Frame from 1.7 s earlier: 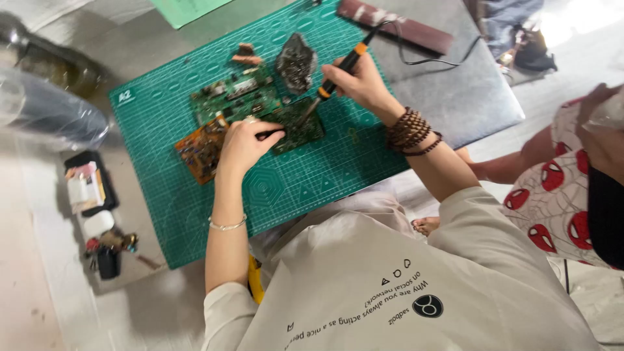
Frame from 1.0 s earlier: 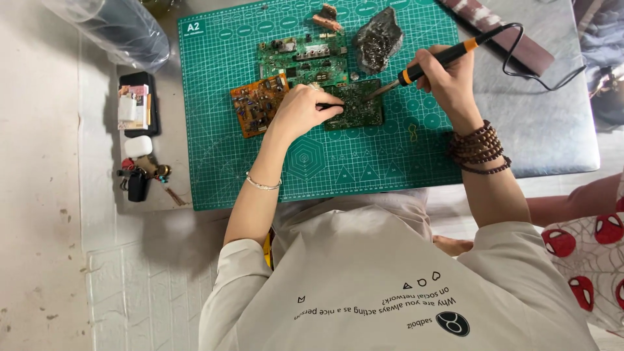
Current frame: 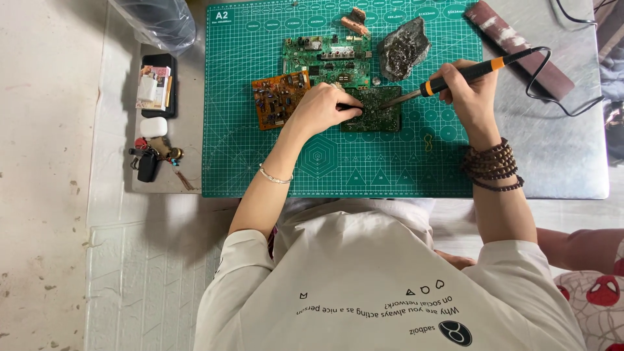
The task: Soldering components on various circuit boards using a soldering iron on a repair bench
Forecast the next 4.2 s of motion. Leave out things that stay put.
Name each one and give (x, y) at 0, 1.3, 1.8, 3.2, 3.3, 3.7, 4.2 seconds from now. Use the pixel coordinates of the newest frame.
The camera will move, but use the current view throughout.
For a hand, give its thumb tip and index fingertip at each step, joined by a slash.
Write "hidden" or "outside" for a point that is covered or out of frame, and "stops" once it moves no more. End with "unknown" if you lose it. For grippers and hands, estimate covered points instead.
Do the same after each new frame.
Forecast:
black and orange soldering iron: (460, 77) (459, 73) (454, 64) (448, 69) (449, 68) (461, 67) (457, 72)
right hand: (441, 63)/(431, 78) (441, 63)/(434, 76) (443, 56)/(440, 66) (443, 60)/(439, 70) (443, 61)/(437, 71) (464, 52)/(456, 65) (460, 54)/(454, 70)

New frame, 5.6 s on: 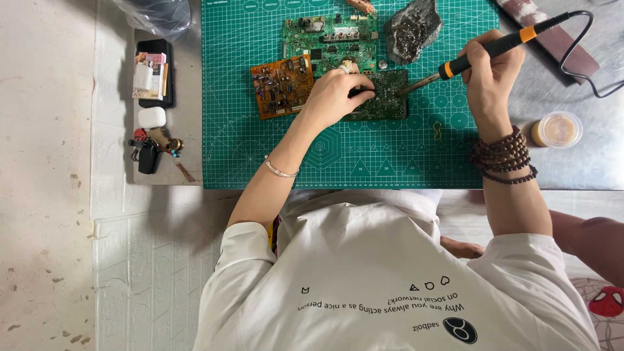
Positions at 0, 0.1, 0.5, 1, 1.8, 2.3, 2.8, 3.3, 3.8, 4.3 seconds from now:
black and orange soldering iron: (473, 59) (472, 57) (472, 58) (472, 58) (468, 55) (455, 55) (469, 49) (466, 51) (466, 47) (471, 48)
right hand: (469, 45)/(462, 60) (470, 44)/(462, 59) (468, 46)/(460, 60) (468, 46)/(459, 59) (458, 43)/(457, 63) (442, 46)/(445, 65) (472, 33)/(472, 46) (474, 28)/(475, 40) (466, 35)/(462, 50) (462, 35)/(465, 67)

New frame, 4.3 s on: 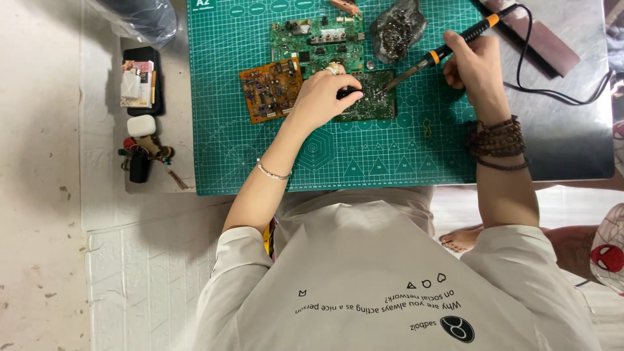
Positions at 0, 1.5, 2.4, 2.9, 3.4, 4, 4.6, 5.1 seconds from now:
black and orange soldering iron: (454, 45) (457, 47) (456, 44) (459, 43) (464, 42) (462, 43) (465, 42) (466, 41)
right hand: (446, 33)/(450, 64) (463, 24)/(456, 44) (453, 30)/(449, 43) (451, 29)/(445, 48) (454, 30)/(448, 48) (451, 32)/(442, 45) (454, 30)/(444, 46) (456, 28)/(449, 46)

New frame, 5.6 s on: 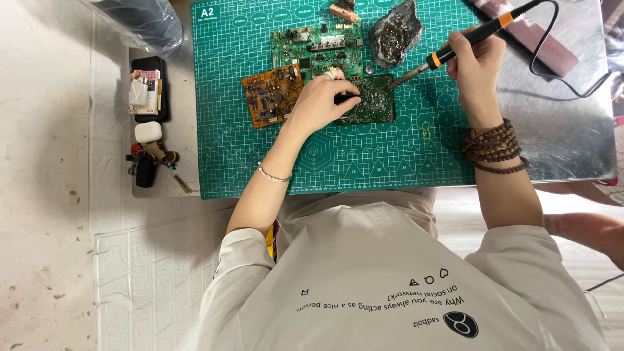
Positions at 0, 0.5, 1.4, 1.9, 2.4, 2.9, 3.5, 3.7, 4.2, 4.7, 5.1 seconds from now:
black and orange soldering iron: (461, 45) (461, 41) (451, 28) (448, 32) (451, 28) (448, 27) (441, 39) (442, 38) (435, 44) (434, 44) (429, 42)
right hand: (452, 33)/(449, 51) (453, 32)/(450, 47) (448, 13)/(436, 41) (449, 11)/(434, 41) (444, 17)/(445, 39) (440, 14)/(442, 37) (441, 24)/(442, 38) (442, 21)/(436, 41) (440, 26)/(434, 33) (443, 29)/(437, 45) (438, 22)/(428, 47)

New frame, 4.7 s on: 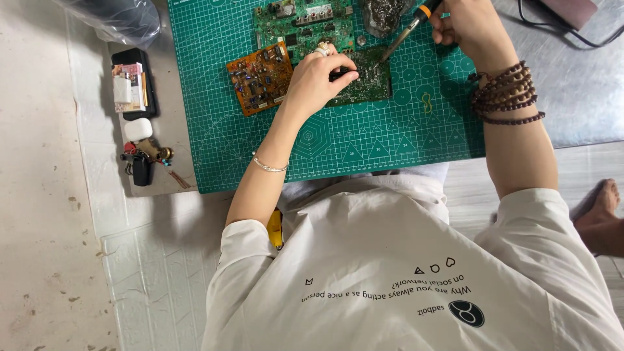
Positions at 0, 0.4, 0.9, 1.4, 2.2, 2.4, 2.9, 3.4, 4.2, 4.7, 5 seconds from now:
black and orange soldering iron: (431, 6) (426, 3) outside outside (437, 1) (435, 4) (434, 6) (436, 8) (444, 9) (446, 9) outside
right hand: outside/(435, 7) outside/(426, 9) outside/(431, 1) outside outside/(436, 2) outside outside/(449, 2) outside/(447, 7) outside/(458, 7) outside outside

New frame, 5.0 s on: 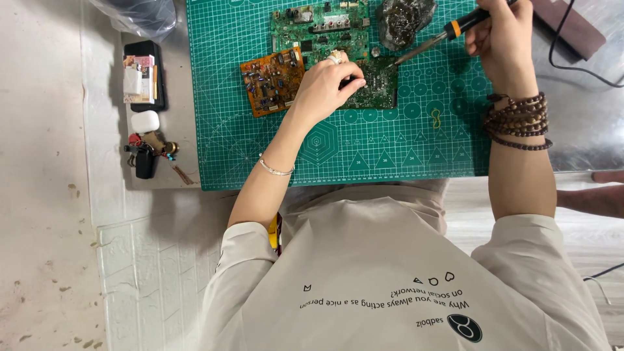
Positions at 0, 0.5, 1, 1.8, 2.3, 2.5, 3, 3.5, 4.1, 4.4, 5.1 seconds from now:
black and orange soldering iron: (472, 19) (450, 34) (438, 43) (445, 51) stops
small black tweezers: (348, 80) (326, 75) (330, 80) stops
left hand: (363, 84)/(362, 78) (344, 79)/(342, 74) (348, 84)/(345, 80) stops
right hand: outside/(481, 6) (462, 6)/(465, 17) (448, 23)/(457, 14) (420, 43)/(419, 53) (420, 45)/(421, 59) stops

